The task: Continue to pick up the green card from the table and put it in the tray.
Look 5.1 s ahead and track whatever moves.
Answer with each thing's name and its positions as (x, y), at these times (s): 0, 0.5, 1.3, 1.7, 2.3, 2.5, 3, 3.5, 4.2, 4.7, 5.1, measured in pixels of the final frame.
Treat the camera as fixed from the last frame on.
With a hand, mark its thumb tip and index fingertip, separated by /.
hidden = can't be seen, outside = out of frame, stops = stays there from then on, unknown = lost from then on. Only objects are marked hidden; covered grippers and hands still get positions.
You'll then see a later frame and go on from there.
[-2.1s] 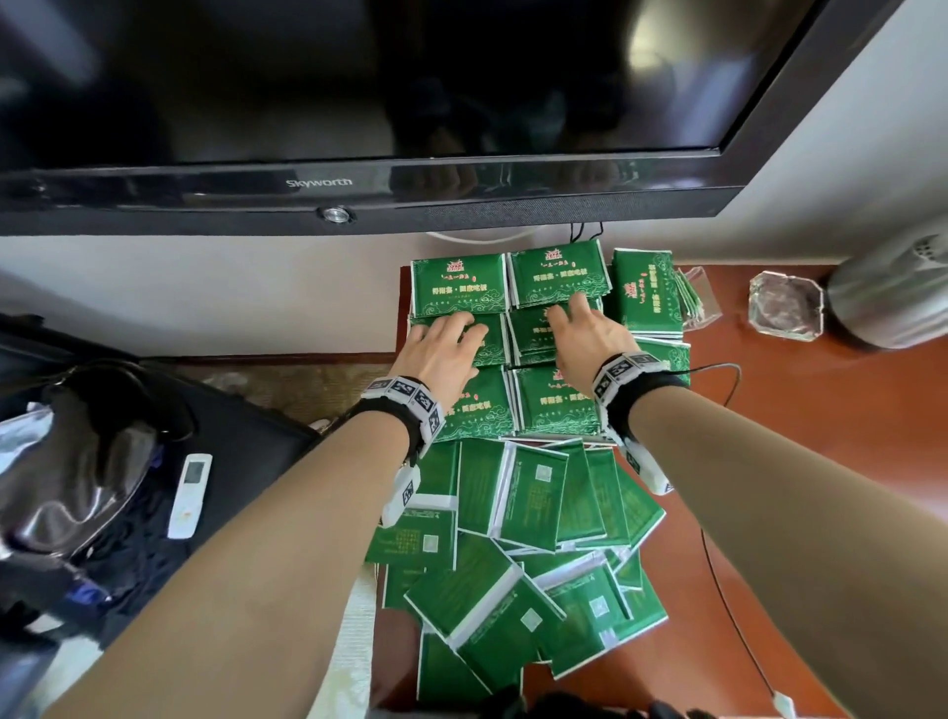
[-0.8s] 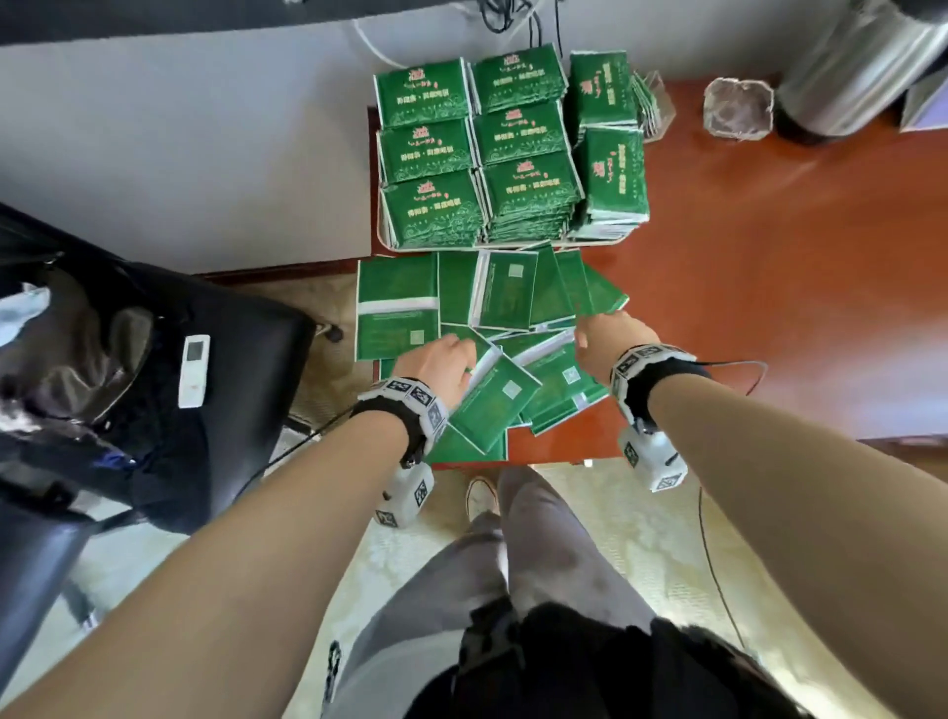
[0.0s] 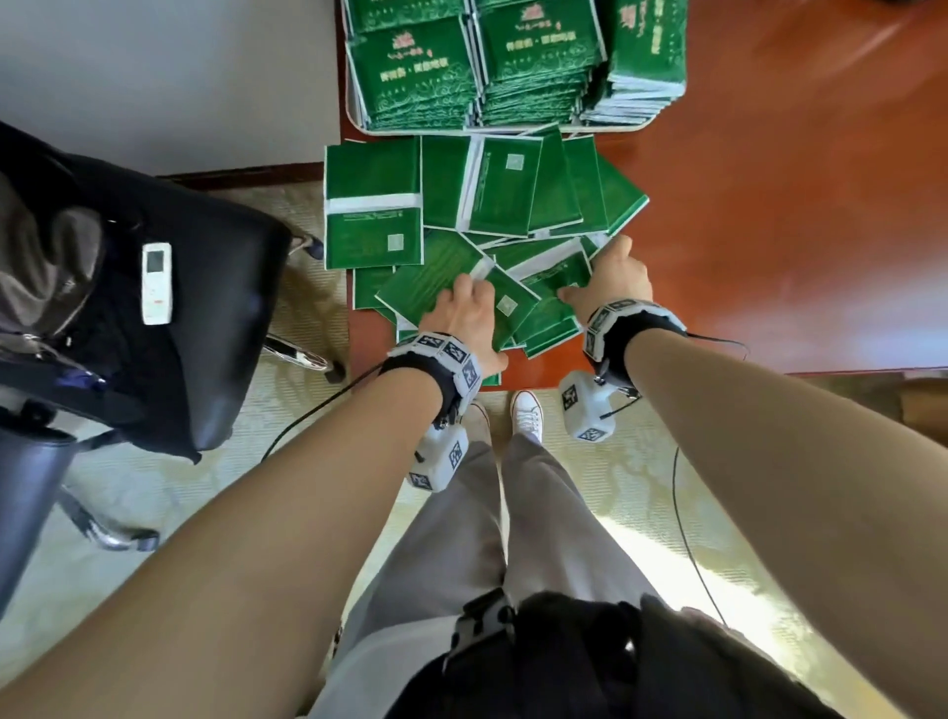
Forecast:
green card with white stripe: (452, 289) (471, 291) (762, 278) (740, 297) (726, 293) (729, 284) (734, 293) (726, 311) (713, 387) (834, 334) (634, 165)
green card with white stripe: (545, 279) (578, 283) (853, 261) (864, 261) (881, 274) (937, 261) (851, 273) (866, 298) (827, 385) outside outside
left hand: (502, 358)/(480, 301) (537, 312)/(525, 284) (833, 307)/(787, 280) (729, 293)/(665, 270) (704, 288)/(654, 277) (682, 280)/(690, 277) (721, 340)/(711, 290) (755, 367)/(738, 293) (676, 410)/(741, 364) (756, 351)/(844, 263) (560, 125)/outside
right hand: (564, 291)/(607, 263) (618, 284)/(640, 277) (892, 261)/(904, 251) (884, 270)/(898, 286) (930, 272)/(918, 279) outside (839, 314)/(859, 276) (824, 361)/(822, 293) (808, 422)/(791, 359) outside outside

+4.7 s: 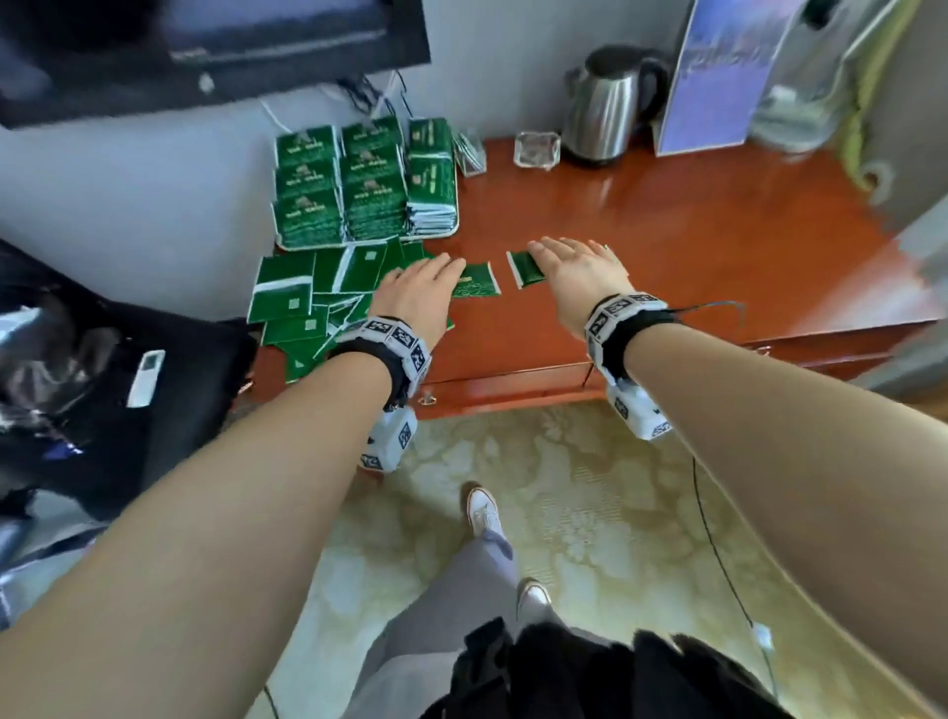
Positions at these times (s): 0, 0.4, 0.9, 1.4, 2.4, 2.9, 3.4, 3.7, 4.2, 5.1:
green card with white stripe: (465, 280) (358, 217) (246, 150) (304, 200) (314, 212) stops
green card with white stripe: (530, 267) (400, 145) (330, 143) (361, 193) (374, 203) stops
left hand: (425, 291)/(453, 245) (278, 182)/(313, 121) (223, 172)/(247, 131) (288, 213)/(308, 179) (333, 235)/(329, 197) (313, 249)/(311, 191) (280, 242)/(296, 186) (312, 252)/(329, 244) (351, 328)/(351, 338) (381, 289)/(355, 274)
right hand: (569, 280)/(531, 225) (443, 160)/(398, 105) (364, 156)/(332, 116) (386, 189)/(359, 166) (373, 223)/(359, 188) (377, 232)/(354, 185) (371, 219)/(351, 170) (374, 218)/(371, 213) (436, 309)/(440, 321) (420, 273)/(426, 275)

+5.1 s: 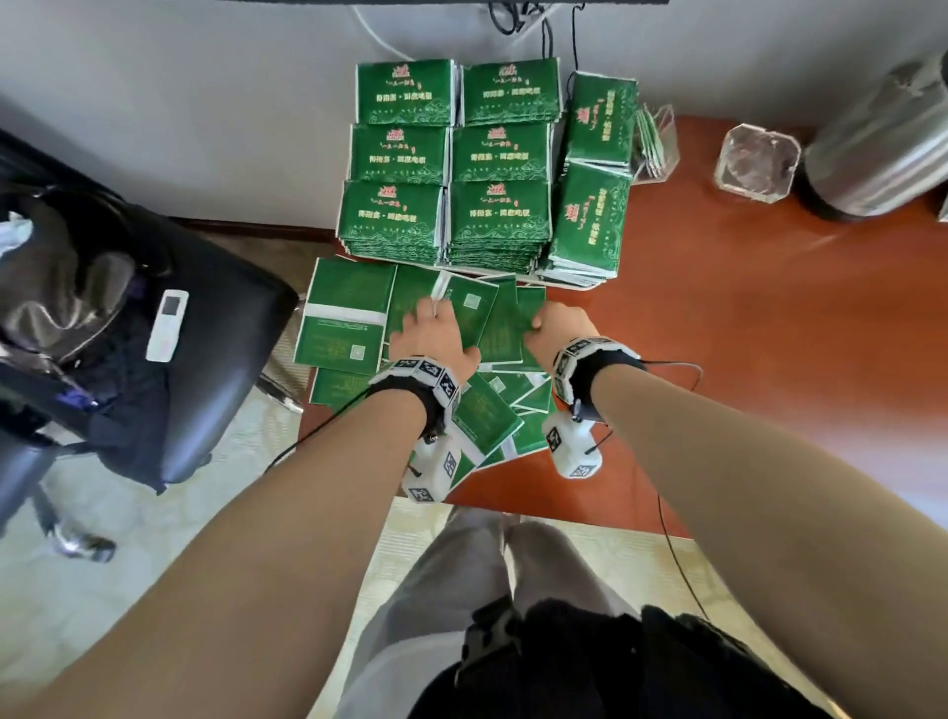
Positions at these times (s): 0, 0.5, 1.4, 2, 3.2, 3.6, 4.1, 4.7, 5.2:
green card with white stripe: (441, 304) (441, 305) (619, 424) (620, 435) (610, 434) (599, 461) (625, 518) (706, 453) (630, 232)
green card with white stripe: (502, 319) (498, 315) (691, 430) (693, 431) (671, 502) (715, 502) (699, 531) (819, 449) (720, 189)
left hand: (475, 348)/(440, 309) (463, 342)/(454, 307) (667, 474)/(631, 439) (591, 430)/(564, 397) (635, 483)/(629, 418) (627, 532)/(624, 452) (588, 556)/(636, 508) (674, 503)/(700, 420) (613, 281)/(611, 192)
right hand: (534, 333)/(540, 333) (508, 330)/(520, 333) (702, 442)/(719, 450) (710, 429)/(725, 436) (712, 476)/(714, 457) (707, 527)/(709, 483) (702, 555)/(684, 503) (888, 467)/(828, 401) (783, 189)/(714, 142)

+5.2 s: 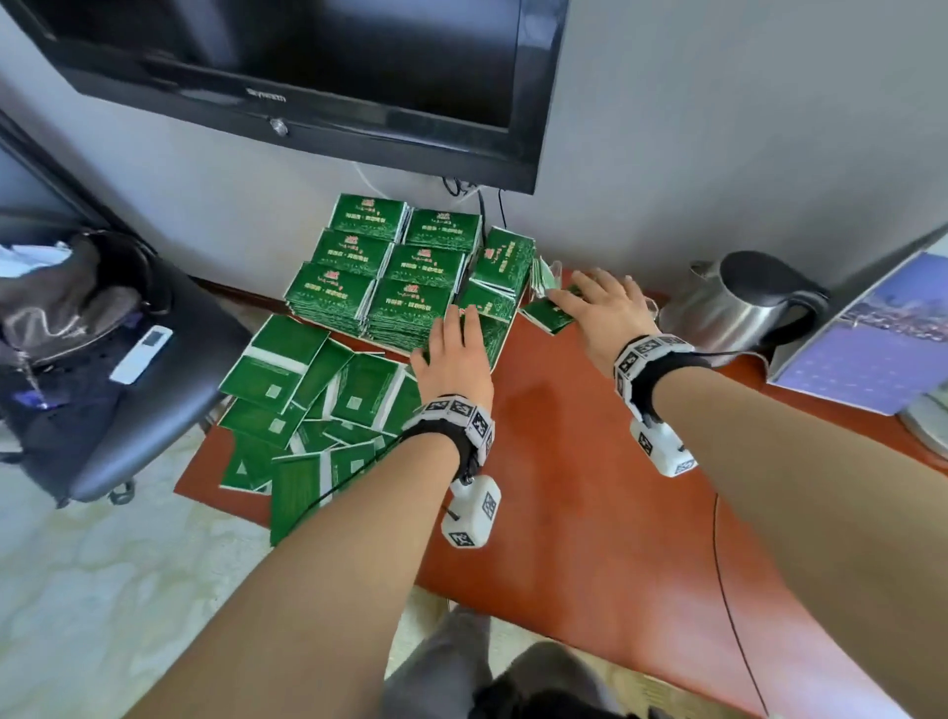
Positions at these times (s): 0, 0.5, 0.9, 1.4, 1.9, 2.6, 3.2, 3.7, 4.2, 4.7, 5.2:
green card with white stripe: (481, 329) (489, 309) (485, 314) stops
green card with white stripe: (551, 313) (503, 252) stops
green card with white stripe: (318, 486) (318, 486) (318, 486) (318, 486) (318, 486) (318, 486) (318, 486) (330, 502) (330, 503) (366, 508) (457, 536)
green card with white stripe: (378, 394) (378, 394) (378, 394) (378, 394) (378, 394) (378, 394) (378, 394) (389, 392) (392, 393) (475, 482) (566, 545)
left hand: (465, 363)/(468, 298) (480, 331)/(468, 282) (508, 331)/(477, 293) (506, 323)/(472, 289) (486, 340)/(461, 304) (346, 424)/(358, 415) (338, 476)/(358, 439) (349, 478)/(372, 448) (357, 480)/(364, 455) (393, 471)/(403, 440) (462, 489)/(464, 481)
right hand: (596, 322)/(549, 281) (544, 260)/(491, 236) (523, 272)/(486, 247) (519, 274)/(484, 249) (537, 283)/(510, 255) (478, 422)/(473, 429) (414, 479)/(414, 489) (404, 408)/(453, 407) (407, 412)/(441, 420) (507, 511)/(531, 504) (625, 541)/(622, 540)

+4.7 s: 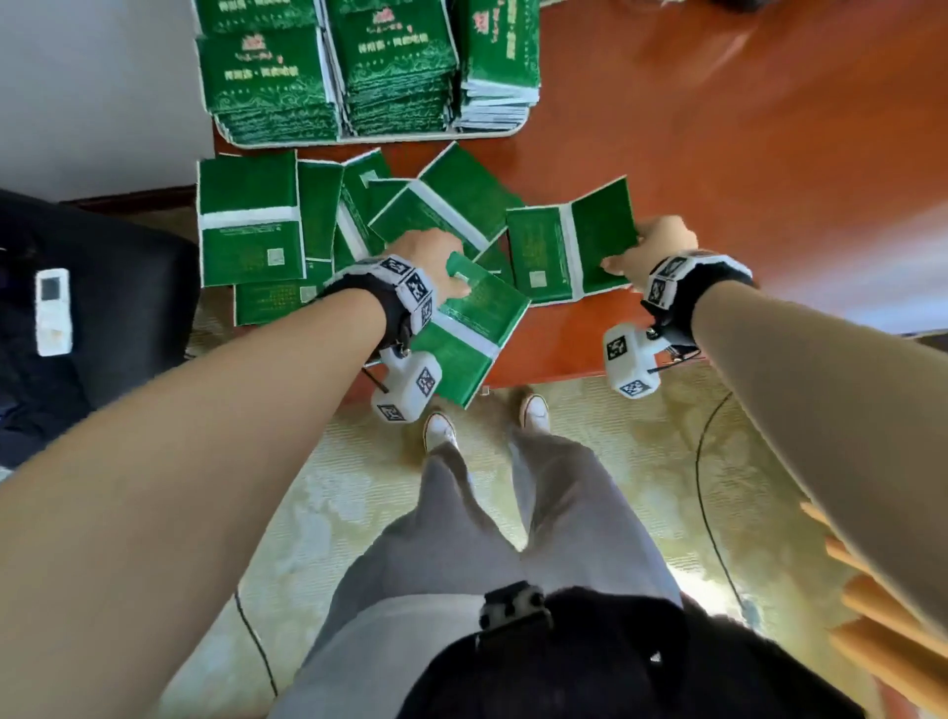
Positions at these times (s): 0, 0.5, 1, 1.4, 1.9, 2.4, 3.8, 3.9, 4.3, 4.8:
green card with white stripe: (467, 329) (578, 308) (561, 343) (541, 364) (550, 355) (385, 144) outside outside outside outside
green card with white stripe: (570, 248) (699, 259) (673, 282) (642, 349) (649, 352) (528, 126) outside outside outside outside
left hand: (474, 279)/(461, 245) (560, 262)/(558, 253) (544, 377)/(563, 294) (513, 385)/(550, 326) (497, 350)/(542, 291) (319, 182)/(335, 42) (281, 47)/outside (282, 48)/outside (277, 39)/outside (306, 132)/(287, 11)
right hand: (610, 265)/(626, 249) (753, 231)/(746, 233) (655, 345)/(659, 263) (635, 392)/(633, 328) (672, 375)/(649, 309) (589, 164)/(532, 56) (409, 13)/outside (401, 13)/outside (403, 17)/outside (379, 18)/outside

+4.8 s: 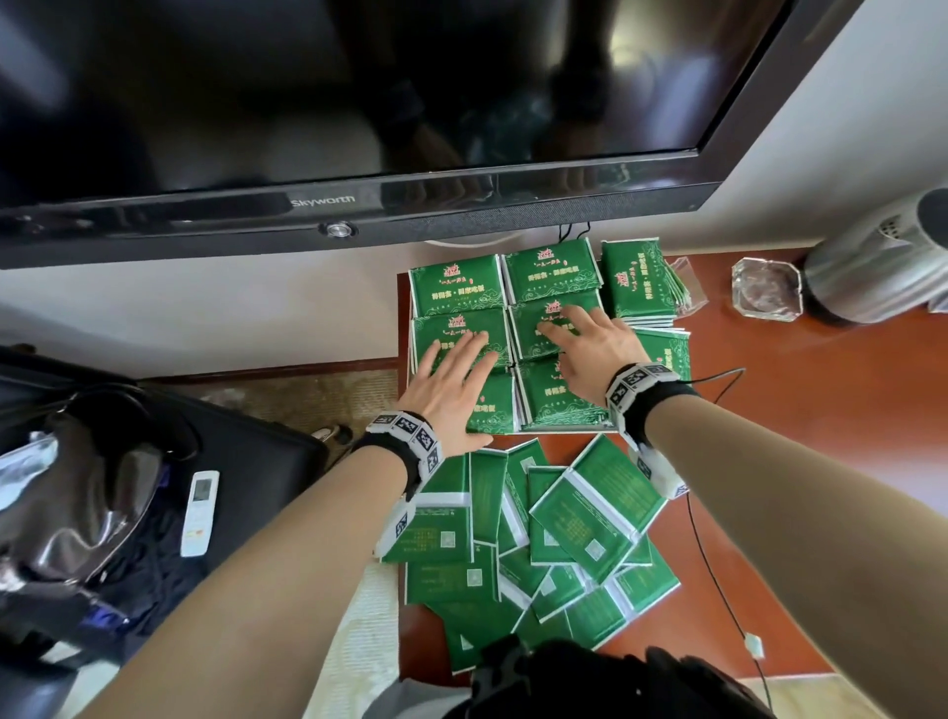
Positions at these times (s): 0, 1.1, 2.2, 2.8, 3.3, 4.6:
green card with white stripe: (434, 504) (434, 504) (426, 498) (425, 497) (426, 498) (725, 584)
green card with white stripe: (598, 506) (598, 506) (601, 496) (603, 494) (604, 493) (799, 564)
left hand: (493, 438)/(490, 349) (473, 559)/(484, 569) (437, 550)/(442, 493) (419, 539)/(444, 492) (419, 545)/(441, 486) (729, 642)/(732, 578)
right hand: (564, 360)/(542, 320) (611, 540)/(598, 539) (563, 556)/(571, 489) (596, 552)/(569, 483) (585, 533)/(567, 486) (842, 634)/(791, 571)

